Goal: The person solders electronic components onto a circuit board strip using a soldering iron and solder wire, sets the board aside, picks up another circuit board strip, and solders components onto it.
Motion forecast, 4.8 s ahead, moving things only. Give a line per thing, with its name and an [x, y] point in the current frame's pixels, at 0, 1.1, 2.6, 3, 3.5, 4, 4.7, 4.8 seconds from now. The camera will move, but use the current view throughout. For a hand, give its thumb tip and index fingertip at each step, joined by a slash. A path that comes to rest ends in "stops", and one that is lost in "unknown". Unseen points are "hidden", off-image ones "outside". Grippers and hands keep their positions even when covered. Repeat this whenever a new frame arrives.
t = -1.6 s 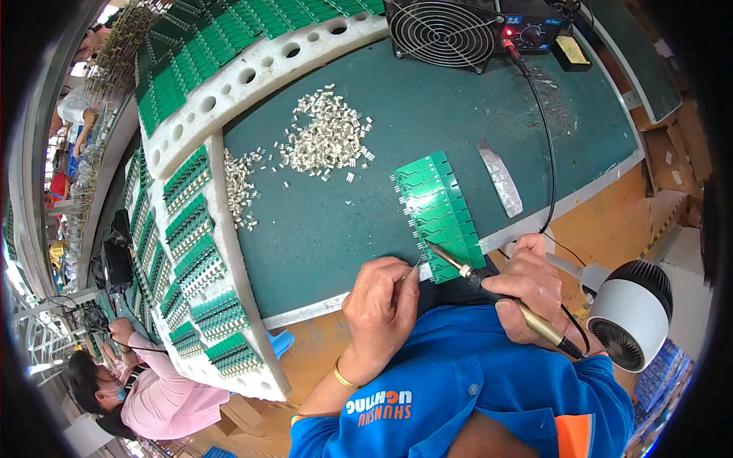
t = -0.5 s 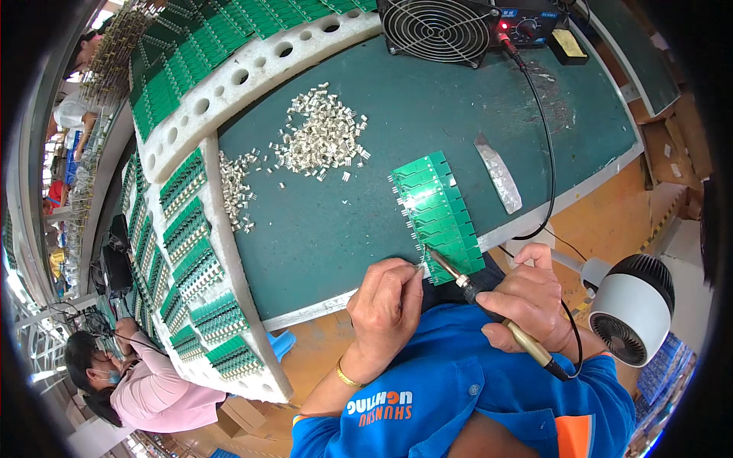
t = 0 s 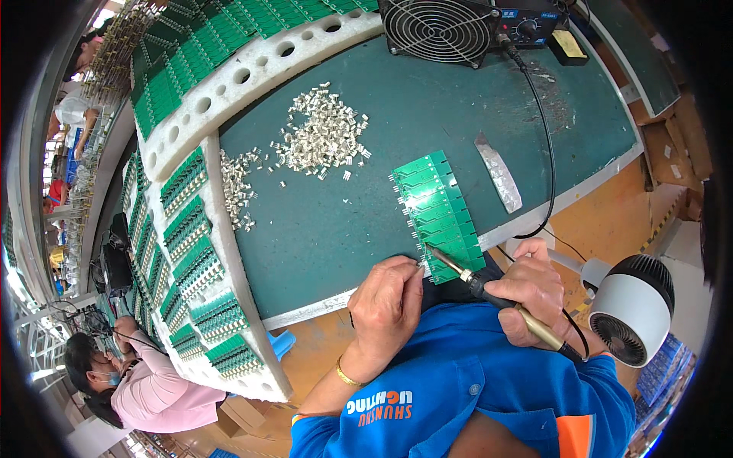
left hand: [417, 273]/[414, 270] [417, 273]/[414, 270] [407, 277]/[399, 277] [404, 279]/[401, 278] [412, 278]/[410, 277] stops
right hand: [485, 320]/[488, 289] [486, 327]/[489, 297] [509, 325]/[507, 294] [507, 323]/[504, 297] [499, 321]/[497, 296] [494, 317]/[494, 295] [499, 307]/[496, 294] [499, 307]/[496, 294]

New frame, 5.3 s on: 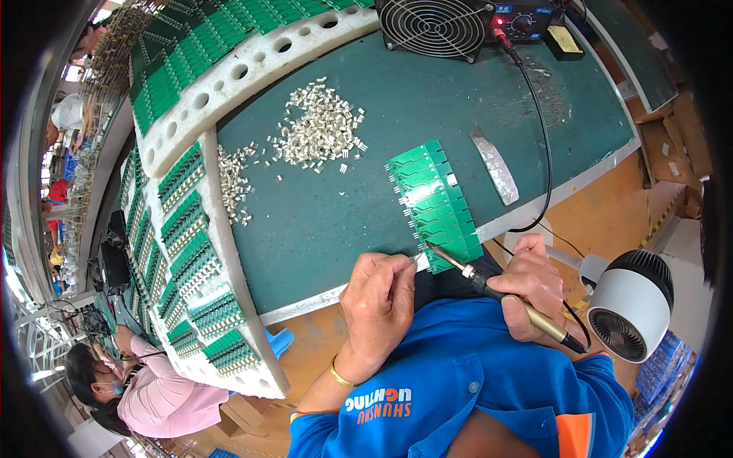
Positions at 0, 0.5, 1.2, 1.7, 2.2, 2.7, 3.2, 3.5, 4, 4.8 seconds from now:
soldering iron with gold and black handle: [505, 297] [503, 299] [505, 311] [503, 308] [503, 309] [503, 311] [504, 312] [508, 309] [505, 302] [510, 303]
left hand: [409, 266]/[408, 264] [410, 268]/[412, 265] [413, 263]/[413, 262] [414, 266]/[411, 264] [415, 267]/[415, 262] [414, 266]/[414, 263] [414, 263]/[414, 259] [412, 265]/[411, 262] [410, 266]/[402, 265] [428, 279]/[408, 258]
right hand: [495, 299]/[494, 286] [490, 310]/[492, 290] [489, 325]/[492, 299] [488, 322]/[491, 294] [489, 322]/[492, 296] [487, 327]/[492, 300] [488, 328]/[493, 301] [495, 324]/[497, 297] [492, 311]/[493, 290] [498, 315]/[502, 292]

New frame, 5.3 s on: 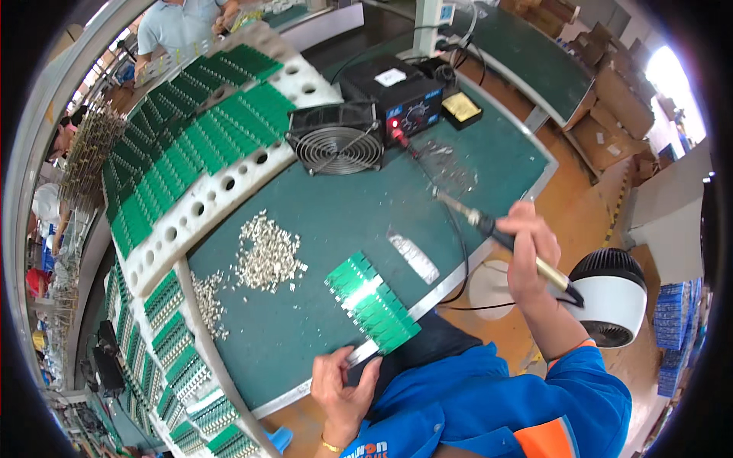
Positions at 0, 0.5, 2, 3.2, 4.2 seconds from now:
soldering iron with gold and black handle: [504, 239] [479, 94] [450, 354] [443, 330] [426, 323]
short piece of solder wire: [350, 366] [347, 369] [374, 354] [340, 344] [335, 325]
left hand: [373, 359]/[351, 351] [371, 360]/[349, 357] [392, 354]/[366, 337] [336, 348]/[333, 350] [343, 323]/[334, 323]
right hand: [509, 234]/[498, 229] [461, 77]/[462, 72] [440, 365]/[437, 348] [444, 341]/[435, 321] [415, 334]/[413, 317]

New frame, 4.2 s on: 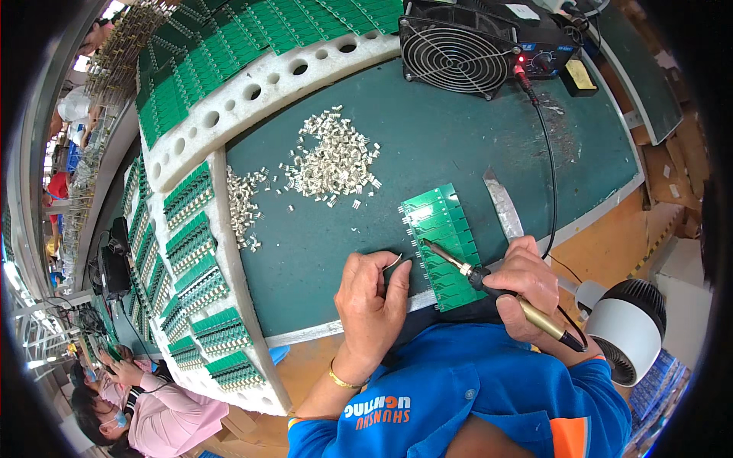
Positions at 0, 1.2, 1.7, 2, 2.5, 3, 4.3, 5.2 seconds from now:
soldering iron with gold and black handle: [504, 294] [632, 97] [596, 207] [505, 294] [496, 299] [495, 300] [495, 299] [516, 276]
short piece of solder wire: [394, 262] [398, 279] [413, 277] [413, 277] [417, 278] stops
left hand: [403, 262]/[394, 260] [420, 276]/[400, 248] [431, 274]/[408, 244] stops
right hand: [491, 303]/[490, 282] [620, 74]/[622, 64] [600, 211]/[598, 193] [492, 306]/[495, 283] [479, 312]/[482, 285] [477, 315]/[480, 286] [477, 319]/[479, 289] [497, 284]/[503, 266]

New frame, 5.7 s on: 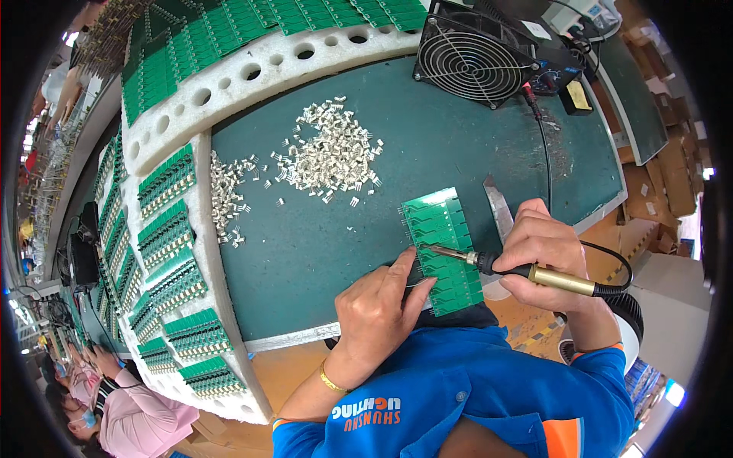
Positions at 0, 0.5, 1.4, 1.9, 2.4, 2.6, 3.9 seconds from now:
soldering iron with gold and black handle: [518, 270] [515, 266] [517, 233] [527, 232] [534, 241] [530, 240] [527, 306]
short piece of solder wire: [415, 284] [415, 284] [418, 283] [414, 282] [399, 289] [394, 290] [388, 302]
left hand: [429, 281]/[411, 251] [428, 281]/[412, 252] [427, 280]/[411, 251] [425, 279]/[410, 251] [408, 278]/[402, 266] [398, 279]/[396, 277] [376, 310]/[375, 309]
right hand: [497, 281]/[502, 268] [496, 279]/[499, 265] [505, 257]/[494, 244] [514, 253]/[504, 243] [540, 245]/[525, 232] [548, 241]/[519, 232] [541, 316]/[512, 294]

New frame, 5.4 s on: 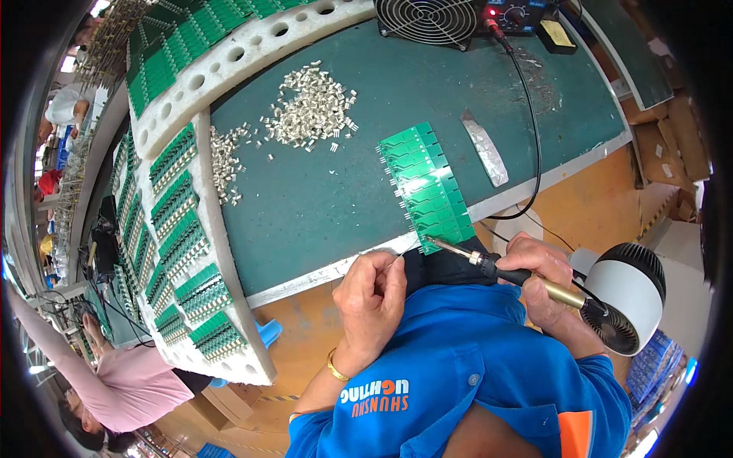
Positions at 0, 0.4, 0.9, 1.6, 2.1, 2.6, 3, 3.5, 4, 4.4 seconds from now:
soldering iron with gold and black handle: [515, 275] [511, 282] [507, 281] [505, 280] [505, 283] [505, 283] [503, 288] [500, 295] stops
left hand: [397, 260]/[391, 265] [402, 256]/[397, 260] [404, 257]/[399, 258] stops
right hand: [526, 290]/[501, 265] [509, 302]/[496, 269] [505, 299]/[494, 268] [503, 305]/[492, 269] [500, 310]/[492, 272] [499, 311]/[491, 271] unknown

